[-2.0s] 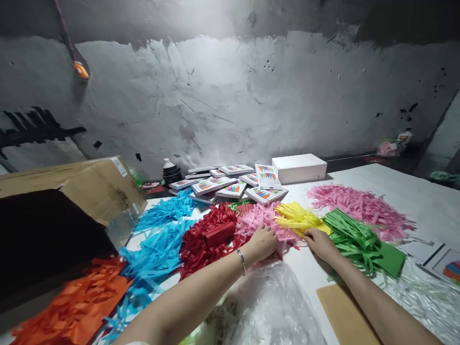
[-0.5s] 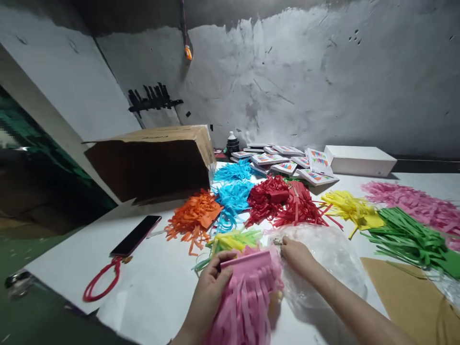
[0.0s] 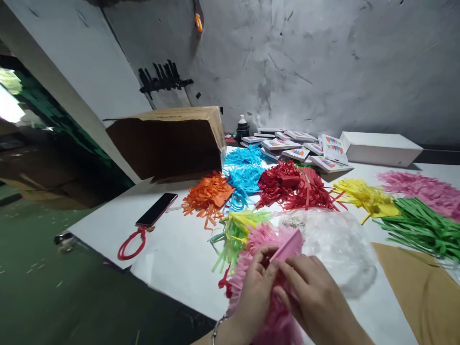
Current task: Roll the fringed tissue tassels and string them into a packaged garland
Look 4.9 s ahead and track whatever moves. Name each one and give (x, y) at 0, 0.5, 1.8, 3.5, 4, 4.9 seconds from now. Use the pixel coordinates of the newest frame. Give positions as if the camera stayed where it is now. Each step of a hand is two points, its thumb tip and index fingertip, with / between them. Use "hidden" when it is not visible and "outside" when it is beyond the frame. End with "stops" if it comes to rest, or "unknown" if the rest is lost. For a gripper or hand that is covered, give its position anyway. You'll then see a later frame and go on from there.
folded stack of pink fringed tissue: (270, 278) (284, 289) (285, 290) (306, 175) (338, 188) (338, 188)
left hand: (279, 258)/(277, 249) (305, 280)/(301, 271) (298, 285)/(308, 277) (324, 140)/(315, 140) (368, 221)/(365, 208) (390, 294)/(366, 303)
right hand: (285, 273)/(281, 268) (305, 283)/(303, 290) (317, 286)/(308, 268) unknown

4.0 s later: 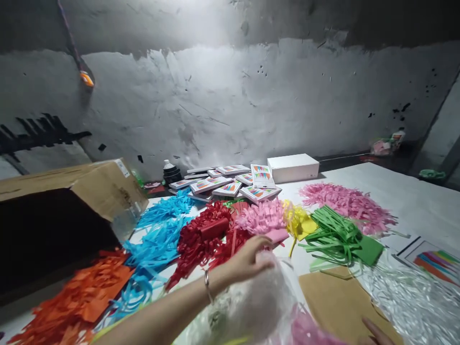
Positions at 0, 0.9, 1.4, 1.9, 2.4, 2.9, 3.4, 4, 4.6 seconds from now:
left hand: (278, 272)/(277, 250) outside unknown

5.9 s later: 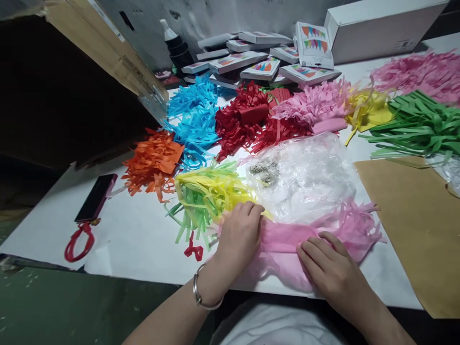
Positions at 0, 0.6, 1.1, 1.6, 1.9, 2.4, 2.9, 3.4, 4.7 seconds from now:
pink fringed tissue tassel: (289, 238) (292, 243) (287, 241) (285, 243) (289, 242) (286, 243) (289, 245) (294, 242) (342, 247)
left hand: (262, 221)/(268, 219) (277, 249)/(278, 253) (274, 234)/(269, 242) (278, 245)/(280, 252) (271, 242)/(271, 247) (277, 244)/(277, 243) (278, 247)/(277, 252) (281, 247)/(280, 251) (364, 263)/(348, 270)
right hand: (309, 257)/(296, 253) (312, 254)/(305, 256) (302, 250)/(293, 248) (301, 251)/(292, 255) (312, 243)/(307, 245) (298, 248)/(291, 252) (311, 258)/(299, 256) (306, 243)/(303, 248) (384, 276)/(338, 251)

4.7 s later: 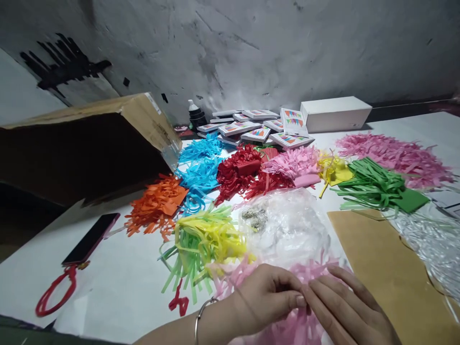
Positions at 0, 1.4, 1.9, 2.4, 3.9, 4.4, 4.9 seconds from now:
pink fringed tissue tassel: (305, 292) hidden (298, 257) (291, 305) (210, 280) (211, 271) (211, 271)
pink fringed tissue tassel: (291, 334) (291, 334) (291, 334) (291, 334) (292, 291) (294, 282) (288, 282)
left hand: (316, 306)/(312, 316) (284, 237)/(288, 239) (295, 263)/(293, 264) (296, 311)/(293, 311) (161, 258)/(168, 250) outside/(278, 334) (266, 336)/(275, 337)

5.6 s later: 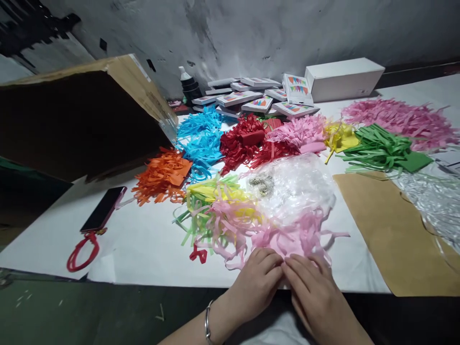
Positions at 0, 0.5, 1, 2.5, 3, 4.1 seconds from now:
pink fringed tissue tassel: (289, 243) (287, 251) (294, 253) (287, 246) (284, 248) (285, 252)
left hand: (282, 273)/(287, 275) (256, 236)/(253, 225) (275, 267)/(282, 271) (266, 236)/(264, 245) (275, 253)/(277, 252) (266, 241)/(265, 246)
right hand: (301, 283)/(285, 269) (312, 274)/(298, 269) (321, 265)/(309, 258) (297, 236)/(292, 233) (281, 255)/(280, 253) (295, 240)/(298, 248)

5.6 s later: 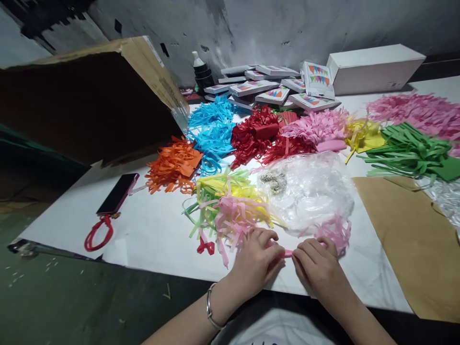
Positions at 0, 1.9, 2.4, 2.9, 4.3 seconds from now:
pink fringed tissue tassel: (288, 253) (310, 275) (311, 243) (319, 227) (315, 225)
left hand: (281, 254)/(281, 254) (321, 274)/(311, 275) (309, 221)/(310, 228) unknown
right hand: (297, 255)/(294, 263) (317, 281)/(310, 268) unknown

